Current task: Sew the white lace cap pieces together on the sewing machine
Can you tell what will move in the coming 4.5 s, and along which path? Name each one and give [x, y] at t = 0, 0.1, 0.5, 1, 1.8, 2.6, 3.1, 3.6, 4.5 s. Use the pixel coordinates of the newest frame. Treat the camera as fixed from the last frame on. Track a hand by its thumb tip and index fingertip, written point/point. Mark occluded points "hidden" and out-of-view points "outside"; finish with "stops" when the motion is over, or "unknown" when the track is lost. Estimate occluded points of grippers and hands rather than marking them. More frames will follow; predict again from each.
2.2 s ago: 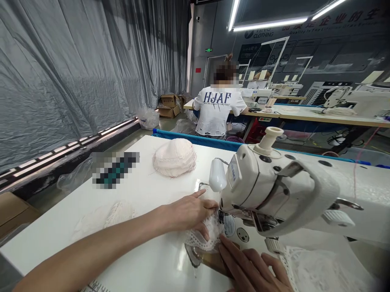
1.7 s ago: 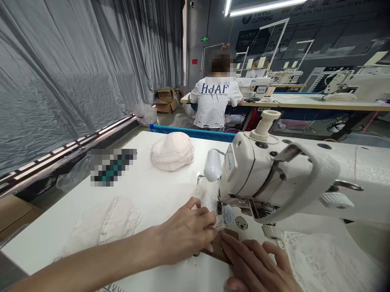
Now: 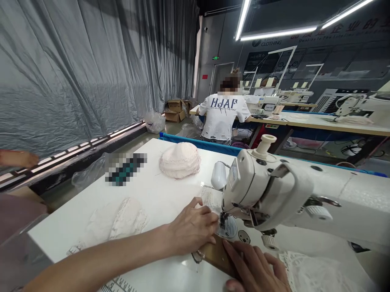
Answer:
white lace cap piece: [211, 207] [210, 208] [213, 237] [211, 226] [205, 217] [204, 206] [198, 215] [209, 286] [221, 247]
left hand: [218, 239]/[214, 227] [219, 242]/[214, 231] [222, 270]/[207, 247] [222, 260]/[210, 246] [227, 268]/[220, 246] [226, 260]/[218, 241] [227, 281]/[215, 264] [217, 269]/[211, 241] [212, 222]/[208, 228]

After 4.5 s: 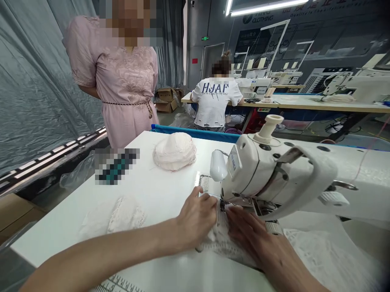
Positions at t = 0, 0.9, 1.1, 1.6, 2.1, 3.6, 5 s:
white lace cap piece: [222, 235] [217, 210] [217, 210] [216, 208] [214, 197] outside [188, 238]
left hand: [212, 211]/[208, 217] [214, 220]/[216, 229] [217, 220]/[218, 228] [217, 225]/[220, 233] [220, 218]/[220, 220] outside [211, 227]/[201, 209]
right hand: [237, 229]/[226, 213] [244, 247]/[227, 241] [246, 247]/[228, 240] [235, 250]/[228, 239] [233, 245]/[227, 218] outside [245, 256]/[218, 241]

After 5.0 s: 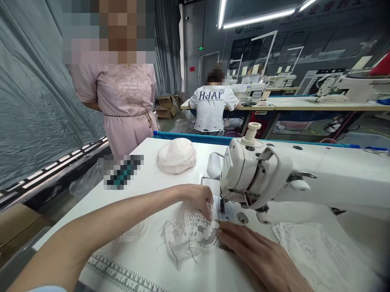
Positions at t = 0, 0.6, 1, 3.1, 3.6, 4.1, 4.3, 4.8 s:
white lace cap piece: [192, 233] [188, 211] [187, 209] [193, 190] [260, 265] [314, 264] stops
white lace cap piece: [311, 251] [311, 251] [311, 251] [311, 251] outside outside outside [265, 281]
left hand: [213, 223]/[203, 207] [214, 220]/[217, 226] [215, 222]/[218, 224] [209, 219]/[222, 216] outside unknown
right hand: [243, 246]/[219, 234] [247, 241]/[226, 226] [244, 251]/[226, 240] [254, 268]/[264, 264] outside outside outside outside

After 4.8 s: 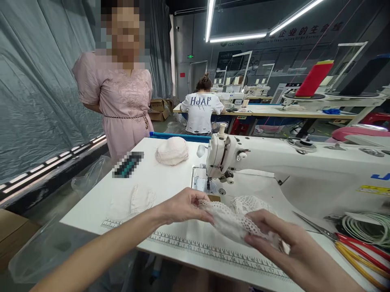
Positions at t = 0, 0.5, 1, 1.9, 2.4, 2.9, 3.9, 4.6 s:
white lace cap piece: [235, 223] [223, 219] [216, 231] [209, 229] [206, 231] [210, 226] [220, 203] [217, 204]
left hand: [220, 224]/[214, 215] [209, 211]/[208, 212] [199, 198]/[203, 194] [201, 194]/[198, 199] [204, 201]/[197, 199] [201, 194]/[201, 199] [211, 213]/[206, 209] [205, 208]/[203, 214]
right hand: [243, 235]/[242, 234] [239, 237]/[229, 222] [238, 213]/[232, 204] [216, 202]/[210, 199] [218, 203]/[209, 199] [226, 205]/[214, 197] [219, 212]/[216, 213] [226, 220]/[215, 218]

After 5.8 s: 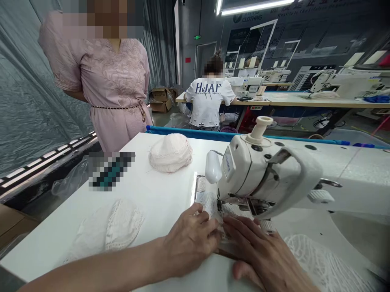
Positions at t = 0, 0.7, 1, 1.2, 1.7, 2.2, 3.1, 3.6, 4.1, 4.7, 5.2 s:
white lace cap piece: [218, 215] [216, 206] [216, 203] [215, 201] [208, 205] [191, 291] [180, 268] [187, 254] [193, 202] [191, 194] [192, 192]
left hand: [218, 238]/[216, 235] [216, 228]/[213, 227] [217, 224]/[215, 222] [216, 219]/[216, 213] [204, 221]/[203, 231] [195, 262]/[216, 266] [201, 233]/[213, 230] [193, 228]/[213, 223] [209, 210]/[207, 218] [212, 213]/[211, 220] [212, 214]/[212, 218]
right hand: [227, 270]/[225, 226] [230, 264]/[226, 229] [228, 258]/[226, 225] [229, 245]/[228, 217] [227, 245]/[224, 224] outside/[219, 287] outside/[219, 272] [234, 289]/[217, 267] [228, 257]/[220, 231] [223, 260]/[219, 228] [223, 255]/[221, 225]

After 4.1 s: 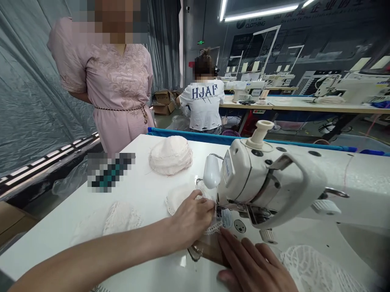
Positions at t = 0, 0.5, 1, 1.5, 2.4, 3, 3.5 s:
white lace cap piece: [192, 207] [190, 198] [191, 196] [175, 222] hidden hidden hidden
left hand: [208, 216]/[206, 224] [211, 219]/[209, 227] [211, 220]/[210, 224] [188, 253]/[190, 225] unknown
right hand: [226, 267]/[219, 239] [221, 270]/[218, 235] [221, 264]/[220, 232] [190, 285]/[193, 237] unknown

